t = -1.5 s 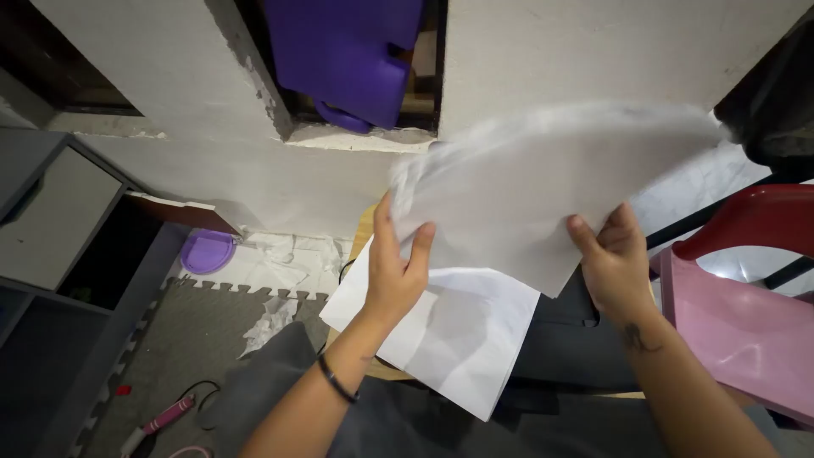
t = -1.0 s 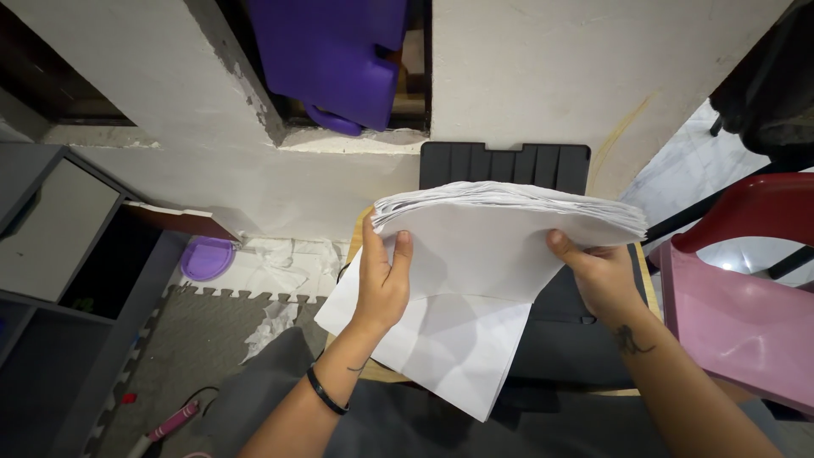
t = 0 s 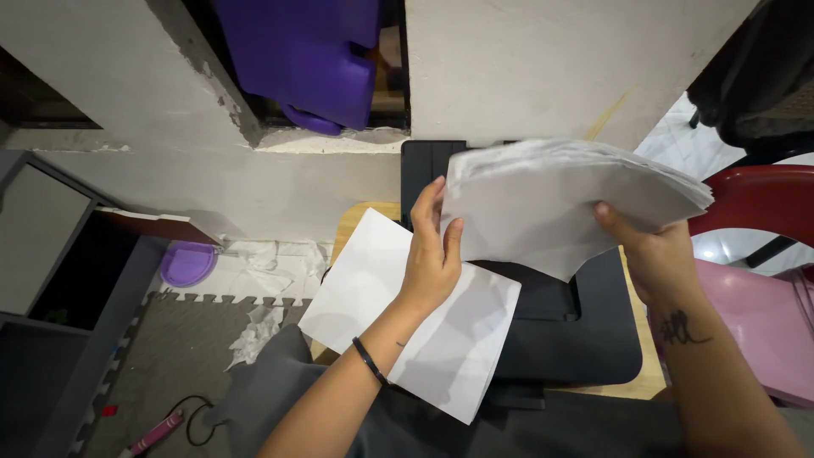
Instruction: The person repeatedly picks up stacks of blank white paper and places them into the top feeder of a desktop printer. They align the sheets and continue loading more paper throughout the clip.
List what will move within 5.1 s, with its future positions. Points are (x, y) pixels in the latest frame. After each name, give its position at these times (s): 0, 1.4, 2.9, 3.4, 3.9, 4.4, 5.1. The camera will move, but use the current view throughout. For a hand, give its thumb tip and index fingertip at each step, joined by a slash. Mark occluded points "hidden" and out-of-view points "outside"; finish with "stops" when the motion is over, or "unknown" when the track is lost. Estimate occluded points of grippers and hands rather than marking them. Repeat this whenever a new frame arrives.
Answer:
thick stack of white paper: (547, 210) (542, 225) (541, 227) (568, 213) (541, 199) (514, 139) (497, 152)
left hand: (461, 221)/(439, 180) (452, 226)/(450, 211) (456, 223)/(451, 193) (455, 231)/(455, 198) (448, 250)/(449, 226) (432, 207)/(439, 199) (424, 229)/(437, 204)
right hand: (600, 209)/(609, 184) (590, 219)/(593, 208) (593, 221)/(598, 208) (627, 218)/(636, 196) (599, 213)/(594, 209) (552, 206)/(557, 192) (541, 222)/(551, 204)

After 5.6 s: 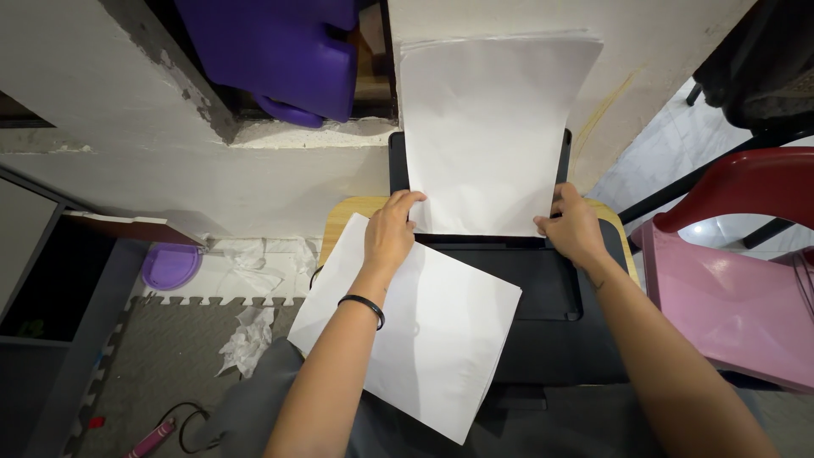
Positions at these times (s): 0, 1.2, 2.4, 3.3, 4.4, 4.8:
thick stack of white paper: (488, 140) (486, 159) (486, 159) (486, 159) (517, 158) (537, 112)
thin pile of white paper: (408, 326) (408, 326) (404, 333) (405, 336) outside outside
white paper sheet: hidden hidden (417, 323) (430, 316) (405, 206) (393, 168)
left hand: (410, 225)/(421, 202) (370, 233)/(350, 197) (351, 260)/(348, 257) (348, 248)/(353, 259) (366, 211)/(361, 201) (328, 185)/(343, 175)
right hand: (536, 219)/(548, 196) (485, 267)/(499, 258) (476, 272)/(479, 268) (498, 261)/(503, 258) (529, 207)/(549, 189) (574, 154)/(588, 146)

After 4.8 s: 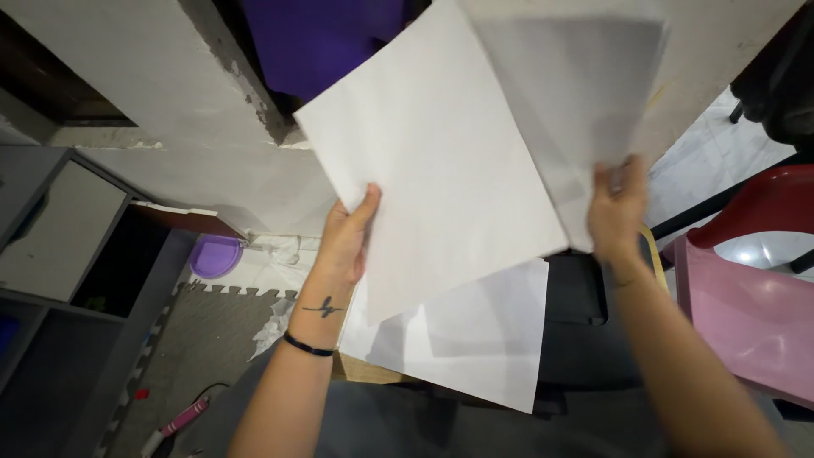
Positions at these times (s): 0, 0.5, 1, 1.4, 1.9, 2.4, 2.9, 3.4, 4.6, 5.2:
thick stack of white paper: (566, 127) (482, 232) (461, 267) (459, 271) (486, 239) (530, 180) (561, 164) (547, 159) (516, 156) (524, 162)
white paper sheet: (432, 172) (465, 232) (470, 267) hidden hidden hidden hidden hidden hidden hidden
left hand: (374, 183)/(386, 177) (421, 233)/(424, 221) (417, 264)/(418, 247) (435, 266)/(403, 244) (397, 236)/(368, 201) (438, 199)/(410, 161) (447, 218)/(447, 212) (448, 221)/(456, 217) (436, 236)/(447, 232) (439, 232)/(452, 215)
right hand: (600, 167)/(614, 160) (543, 244)/(538, 241) (535, 232)/(510, 256) (503, 256)/(506, 256) (562, 258)/(576, 228) (603, 187)/(607, 178) (626, 154)/(630, 140) (612, 155)/(619, 145) (557, 241)/(574, 233) (572, 218)/(583, 215)

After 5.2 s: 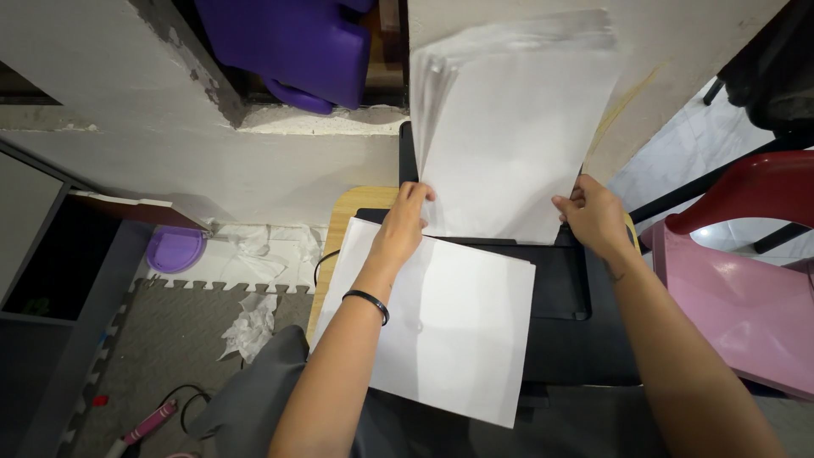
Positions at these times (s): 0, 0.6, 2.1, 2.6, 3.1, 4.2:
thick stack of white paper: (506, 140) (518, 138) (498, 148) (493, 177) (504, 163) (496, 145)
left hand: (416, 218)/(430, 200) (415, 217)/(433, 199) (428, 171)/(416, 138) (421, 189)/(405, 156) (412, 165)/(426, 153) (414, 190)/(401, 157)
right hand: (556, 199)/(567, 196) (562, 196)/(567, 192) (570, 205)/(566, 197) (562, 228)/(550, 215) (570, 197)/(563, 182) (549, 213)/(567, 205)

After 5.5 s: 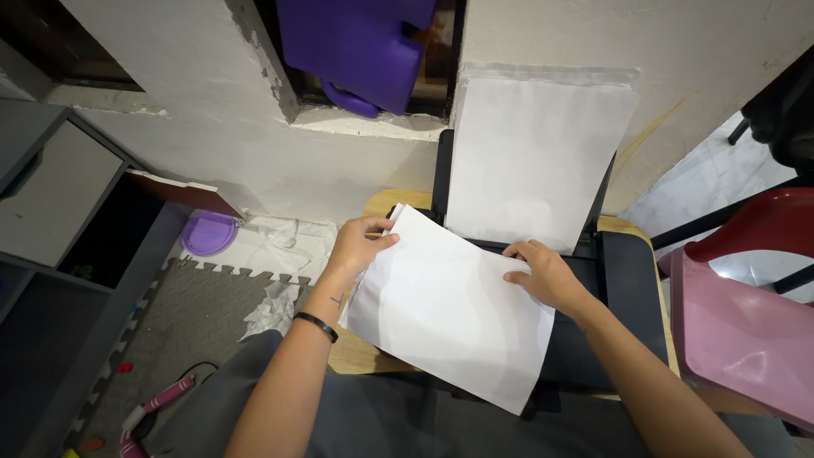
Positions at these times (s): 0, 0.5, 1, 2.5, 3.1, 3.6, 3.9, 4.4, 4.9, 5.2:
thick stack of white paper: (532, 163) (532, 163) (532, 163) (530, 161) (580, 180) (545, 276) (549, 269) (645, 197) (622, 232) (597, 228)
thin pile of white paper: (448, 305) (450, 309) (453, 311) (455, 303) (467, 320) stops
white paper sheet: (452, 305) (456, 309) (459, 313) (459, 301) (546, 237) (523, 288) (542, 276) hidden hidden hidden
left hand: (397, 237)/(392, 229) (408, 236)/(398, 239) (398, 231)/(400, 238) (408, 221)/(398, 218) (515, 169)/(492, 158) (492, 179)/(471, 169) (498, 169)/(445, 120) (530, 207)/(509, 148) (529, 213)/(517, 162) (529, 216)/(521, 187)
right hand: (506, 278)/(508, 255) (496, 262)/(501, 249) (508, 254)/(509, 256) (567, 198)/(578, 191) (632, 222)/(652, 235) (593, 246)/(557, 249) (594, 243)/(589, 235) (723, 241)/(742, 206) (711, 246)/(755, 208) (659, 226)/(670, 214)

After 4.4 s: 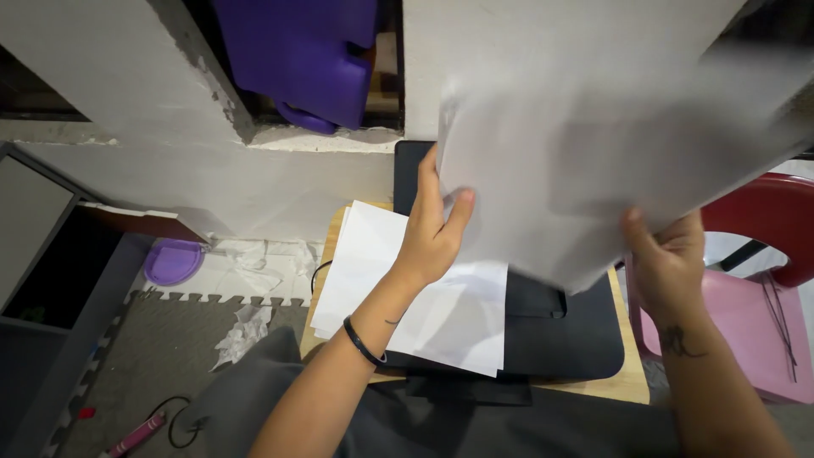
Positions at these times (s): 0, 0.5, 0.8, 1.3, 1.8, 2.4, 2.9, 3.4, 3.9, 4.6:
thick stack of white paper: (566, 178) (550, 210) (536, 211) (529, 173) (519, 186) (516, 219) (512, 224) (547, 215) (635, 142) (526, 152)
thin pile of white paper: (420, 293) (420, 293) (420, 293) (420, 293) (420, 293) (420, 293) (420, 293) (420, 302) (432, 309) (418, 324)
left hand: (469, 193)/(448, 143) (469, 199)/(456, 155) (474, 203)/(466, 179) (431, 184)/(436, 179) (418, 245)/(415, 229) (433, 209)/(418, 176) (424, 221)/(409, 182) (385, 251)/(353, 206) (376, 284)/(369, 258) (459, 229)/(451, 200)
right hand: (632, 211)/(645, 180) (623, 216)/(654, 181) (588, 205)/(598, 194) (601, 194)/(605, 175) (630, 198)/(633, 190) (606, 223)/(618, 196) (583, 226)/(593, 201) (624, 199)/(626, 192) (704, 173)/(698, 163) (600, 191)/(603, 177)

